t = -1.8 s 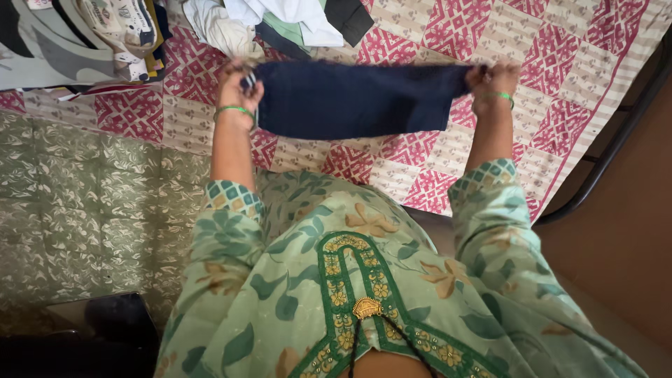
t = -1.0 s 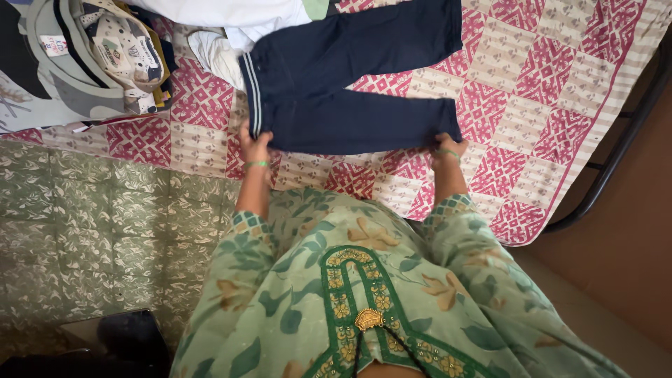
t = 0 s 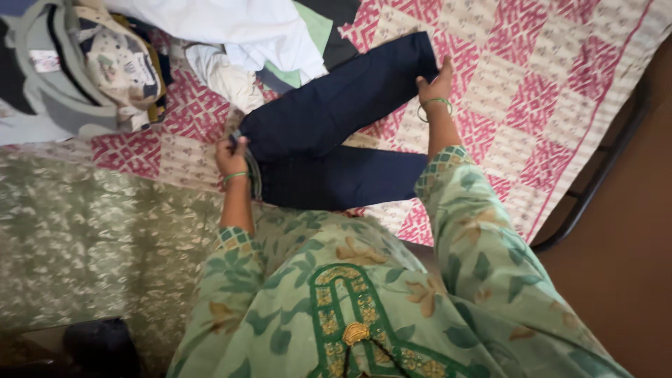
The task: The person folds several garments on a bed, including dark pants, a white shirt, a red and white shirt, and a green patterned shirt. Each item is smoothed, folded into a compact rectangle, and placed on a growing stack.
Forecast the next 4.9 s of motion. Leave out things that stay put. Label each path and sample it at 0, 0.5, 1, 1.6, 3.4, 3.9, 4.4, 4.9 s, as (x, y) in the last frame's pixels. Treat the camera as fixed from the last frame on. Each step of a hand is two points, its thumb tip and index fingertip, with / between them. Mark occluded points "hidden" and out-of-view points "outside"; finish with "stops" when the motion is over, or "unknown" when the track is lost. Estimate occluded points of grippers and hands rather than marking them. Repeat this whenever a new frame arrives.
navy pants with striped waistband: (326, 134) (324, 131) (329, 142) (308, 195) (370, 253) (300, 179) (318, 186) (317, 175)
left hand: (244, 134)/(233, 142) (276, 173)/(245, 149) (265, 173)/(215, 126) (283, 236)/(287, 203) unknown
right hand: (419, 77)/(446, 54) (406, 76)/(433, 54) (410, 104)/(410, 106) (316, 168)/(310, 171) (334, 230)/(355, 178) (382, 208)/(382, 200) (415, 196)/(423, 163) (407, 179)/(415, 182)

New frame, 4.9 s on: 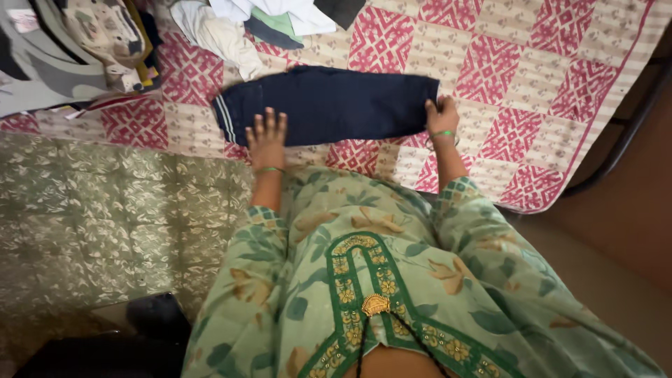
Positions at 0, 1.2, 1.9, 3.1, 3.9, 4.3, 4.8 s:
navy pants with striped waistband: (331, 105) (278, 107) (307, 105) (234, 117) (269, 161) (185, 242) hidden
left hand: (277, 134)/(284, 108) (313, 115)/(310, 102) (318, 111)/(305, 95) (271, 132)/(232, 100) (276, 144)/(266, 135) (220, 172)/(222, 152) outside
right hand: (426, 102)/(435, 104) (335, 123)/(344, 99) (375, 107)/(379, 100) (269, 157)/(256, 112) (313, 137)/(317, 127) (282, 136)/(271, 114) outside

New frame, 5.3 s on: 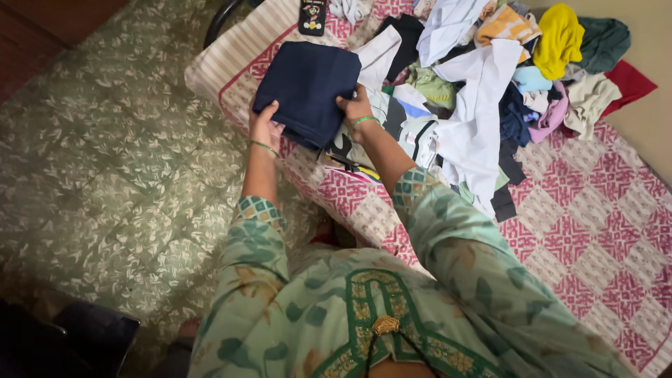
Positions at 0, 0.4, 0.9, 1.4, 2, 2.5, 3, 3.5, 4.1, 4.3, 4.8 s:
navy pants with striped waistband: (307, 90) (294, 76) (298, 82) (286, 85) stops
white long-sleeved shirt: (475, 118) (475, 118) (475, 118) (475, 118) (475, 118) (475, 118) (479, 110) (601, 204) (600, 237) (612, 216) (615, 240)
left hand: (275, 100)/(260, 87) (273, 90)/(243, 64) (315, 103)/(308, 76) (307, 98)/(291, 68) (352, 116)/(357, 90) (398, 180)/(413, 167) (434, 183)/(460, 170) (567, 197)/(585, 175) (595, 192)/(603, 191) (559, 155)/(567, 157) (517, 145)/(523, 141)
right hand: (334, 95)/(343, 79) (328, 98)/(347, 51) (320, 106)/(317, 77) (328, 131)/(345, 98) (354, 126)/(359, 94) (408, 158)/(423, 145) (534, 165)/(536, 163) (619, 234)/outside outside outside outside

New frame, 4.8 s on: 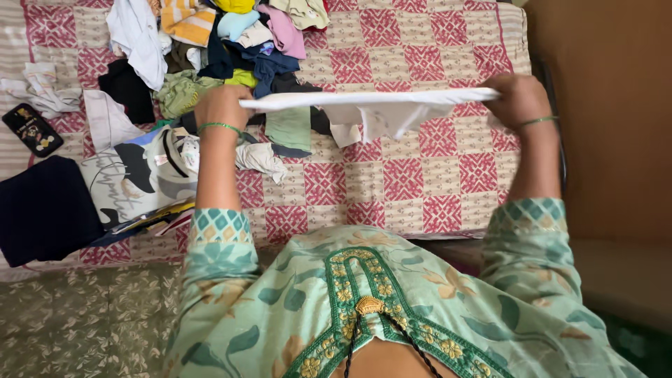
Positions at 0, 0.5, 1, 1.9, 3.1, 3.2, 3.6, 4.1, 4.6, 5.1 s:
white long-sleeved shirt: (373, 109) (353, 138) (329, 122) (317, 185) (319, 192) (316, 192) (313, 193) (313, 194) (322, 207) (321, 209)
left hand: (249, 108)/(250, 102) (254, 127)/(246, 118) (232, 176)/(239, 168) (254, 186)/(252, 174) (249, 192)/(246, 183) (246, 190)/(242, 183) (244, 189)/(238, 181) (243, 204)/(249, 202) (267, 230)/(257, 221) (255, 220)/(235, 224)
right hand: (480, 96)/(480, 86) (502, 73)/(507, 69) (499, 143)/(489, 138) (379, 114)/(375, 113) (359, 112)/(367, 102) (370, 119)/(381, 107) (364, 195)/(368, 187) (372, 176)/(355, 165) (377, 199)/(380, 184) (368, 145)/(374, 153)

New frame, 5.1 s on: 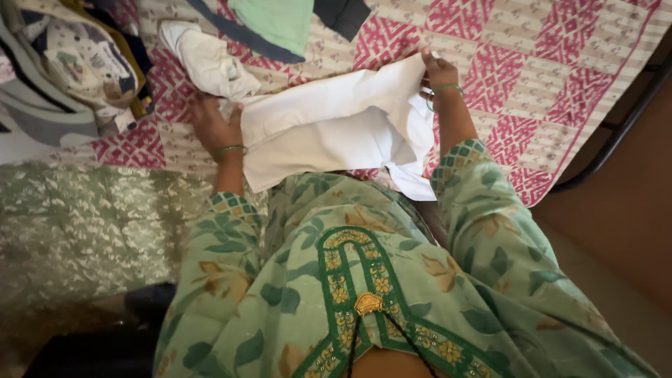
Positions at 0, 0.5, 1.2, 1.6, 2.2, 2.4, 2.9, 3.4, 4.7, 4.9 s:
white long-sleeved shirt: (334, 128) (333, 124) (332, 119) (328, 113) (329, 115) (326, 114) (326, 111) (337, 110) (353, 127) (347, 122)
left hand: (246, 111)/(220, 108) (242, 108)/(215, 106) (250, 111)/(229, 118) (231, 94)/(211, 90) (234, 85)/(219, 87) (227, 81)/(211, 83) (228, 91)/(204, 81) (360, 157)/(361, 140) (305, 98)/(307, 93) (301, 106)/(300, 100)
right hand: (424, 56)/(425, 68) (425, 62)/(433, 72) (415, 62)/(418, 68) (416, 58)/(420, 68) (377, 89)/(382, 55) (389, 85)/(393, 51) (439, 51)/(438, 39) (413, 150)/(426, 134) (424, 96)/(412, 81) (418, 93)/(410, 75)

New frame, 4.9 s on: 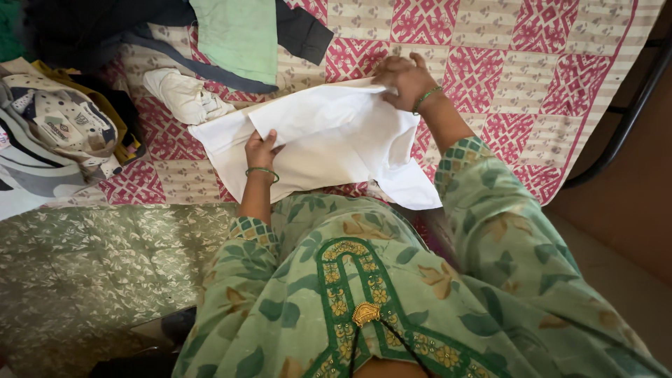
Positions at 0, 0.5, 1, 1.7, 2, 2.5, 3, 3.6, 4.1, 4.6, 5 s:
white long-sleeved shirt: (320, 139) (315, 140) (313, 148) (305, 137) (301, 136) (302, 131) (306, 127) (299, 125) stops
left hand: (274, 129)/(273, 124) (274, 128)/(270, 122) (301, 158)/(291, 125) (248, 191)/(237, 198) (246, 190)/(244, 193) (230, 178)/(221, 183) (286, 154)/(278, 148) (289, 128)/(274, 99) (276, 145)/(263, 110) (275, 148)/(259, 116) (239, 155)/(196, 162)
right hand: (384, 102)/(374, 85) (379, 87)/(376, 74) (340, 138)/(336, 110) (401, 183)/(411, 185) (421, 145)/(412, 149) (412, 82)/(410, 84) (447, 84)/(428, 78) (370, 160)/(374, 134) (380, 140)/(374, 129) (333, 148)/(330, 118) (323, 158)/(328, 115)

